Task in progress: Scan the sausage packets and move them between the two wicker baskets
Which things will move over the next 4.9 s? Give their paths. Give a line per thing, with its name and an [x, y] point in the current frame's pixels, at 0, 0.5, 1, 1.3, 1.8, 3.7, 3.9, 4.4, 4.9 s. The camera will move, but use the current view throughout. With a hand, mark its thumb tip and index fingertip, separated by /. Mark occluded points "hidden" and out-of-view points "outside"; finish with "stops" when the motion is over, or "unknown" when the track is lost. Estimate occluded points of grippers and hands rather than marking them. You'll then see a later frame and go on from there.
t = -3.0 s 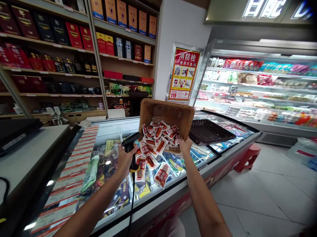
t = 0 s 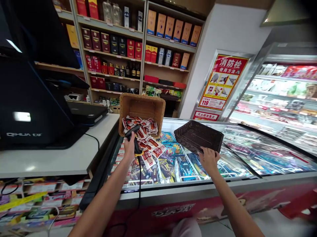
black and yellow barcode scanner: [133, 136] [127, 137] [132, 141] [134, 141] [138, 137] stops
dark brown wicker basket: [199, 138] [192, 141] [191, 143] [189, 135] stops
red and white sausage packet: hidden hidden hidden [159, 154] [160, 149] [162, 137] [162, 138] [162, 137] [164, 137]
left hand: [134, 131]/[134, 135] [128, 130]/[130, 140] [131, 134]/[134, 144] [134, 136]/[136, 145] [139, 134]/[139, 142] [144, 142]/[138, 147] [143, 142]/[138, 148] [144, 141]/[139, 147] [143, 143]/[135, 147]
right hand: [201, 152]/[200, 148] [185, 149]/[187, 150] [166, 143]/[169, 141] [164, 144]/[164, 144] [157, 148]/[164, 147] [162, 142]/[163, 134] [163, 142]/[163, 134] [163, 142]/[163, 134] [165, 142]/[165, 133]

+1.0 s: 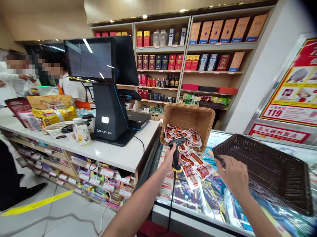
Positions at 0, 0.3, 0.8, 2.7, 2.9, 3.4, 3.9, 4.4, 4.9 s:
black and yellow barcode scanner: [176, 148] [178, 149] [183, 146] [186, 149] [187, 149] [188, 148] [185, 147] [178, 141] [176, 138]
dark brown wicker basket: [264, 170] [260, 158] stops
red and white sausage packet: hidden [204, 170] [205, 165] [210, 151] [210, 152] [211, 151] [214, 152] [242, 153] [251, 168]
left hand: [176, 142]/[177, 152] [179, 144]/[179, 153] [185, 143]/[183, 151] [191, 154]/[183, 157] [190, 153]/[182, 157] [192, 153]/[184, 157] [190, 154]/[180, 156] [183, 143]/[176, 148] [179, 139]/[175, 145]
right hand: [217, 160]/[220, 158] [211, 160]/[211, 160] [203, 163]/[211, 163] [211, 158]/[212, 148] [212, 158]/[212, 148] [212, 158]/[212, 147] [216, 159]/[216, 148] [242, 159]/[246, 150] [202, 157]/[205, 151]

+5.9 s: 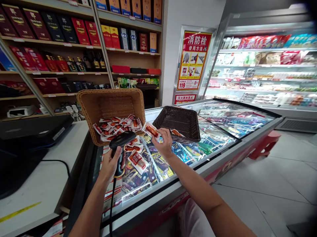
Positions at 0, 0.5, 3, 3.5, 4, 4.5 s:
black and yellow barcode scanner: [120, 144] [122, 145] hidden [98, 144] [102, 144] [121, 146]
red and white sausage packet: [138, 161] [138, 161] [154, 130] hidden hidden hidden
red and white sausage packet: hidden hidden [134, 151] [134, 151] [139, 145] [150, 136]
right hand: [154, 135]/[155, 131] [155, 134]/[156, 131] [156, 136]/[151, 136] [158, 132]/[157, 129] [139, 146]/[143, 140] [153, 131]/[154, 129]

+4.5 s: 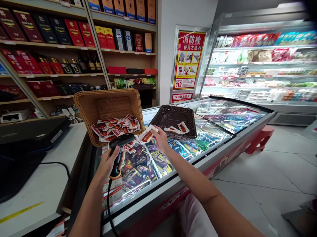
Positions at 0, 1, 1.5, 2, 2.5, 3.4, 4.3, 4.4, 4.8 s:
black and yellow barcode scanner: [119, 145] [121, 145] [91, 144] [98, 144] [100, 143] [115, 144] [95, 144] [96, 144] [109, 144]
red and white sausage packet: [148, 135] [147, 128] hidden hidden hidden hidden hidden hidden hidden
red and white sausage packet: hidden hidden [128, 144] [127, 145] [137, 132] [144, 130] hidden hidden hidden
red and white sausage packet: hidden hidden hidden hidden hidden hidden [127, 148] [130, 145] [139, 137]
left hand: [123, 147]/[120, 153] [124, 148]/[122, 155] [91, 141]/[97, 147] [100, 143]/[104, 151] [102, 143]/[105, 150] [119, 146]/[117, 153] [97, 142]/[100, 150] [100, 142]/[101, 150] [111, 143]/[112, 151]
right hand: [151, 130]/[151, 128] [148, 132]/[153, 132] [163, 126]/[164, 125] [132, 147]/[134, 146] [141, 137]/[141, 137] [147, 135]/[148, 135] [127, 153]/[128, 151] [131, 147]/[132, 149] [143, 135]/[144, 135]

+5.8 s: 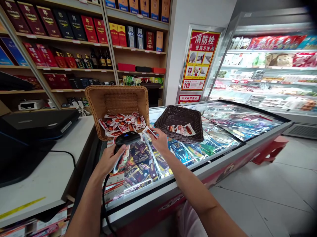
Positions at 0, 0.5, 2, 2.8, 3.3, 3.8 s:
black and yellow barcode scanner: [125, 142] [96, 137] [124, 139] [113, 138] [101, 137] [103, 137]
red and white sausage packet: hidden [123, 150] [151, 127] [169, 122] hidden hidden
red and white sausage packet: [133, 137] [133, 137] [133, 137] [133, 137] [133, 137] [133, 145]
left hand: [128, 146]/[120, 156] [97, 134]/[100, 143] [128, 142]/[124, 150] [116, 137]/[115, 146] [101, 135]/[105, 143] [103, 135]/[107, 144]
right hand: [150, 134]/[149, 130] [172, 126]/[172, 121] [151, 130]/[154, 123] [169, 125]/[172, 118] [135, 145]/[136, 140] [135, 146]/[135, 141]

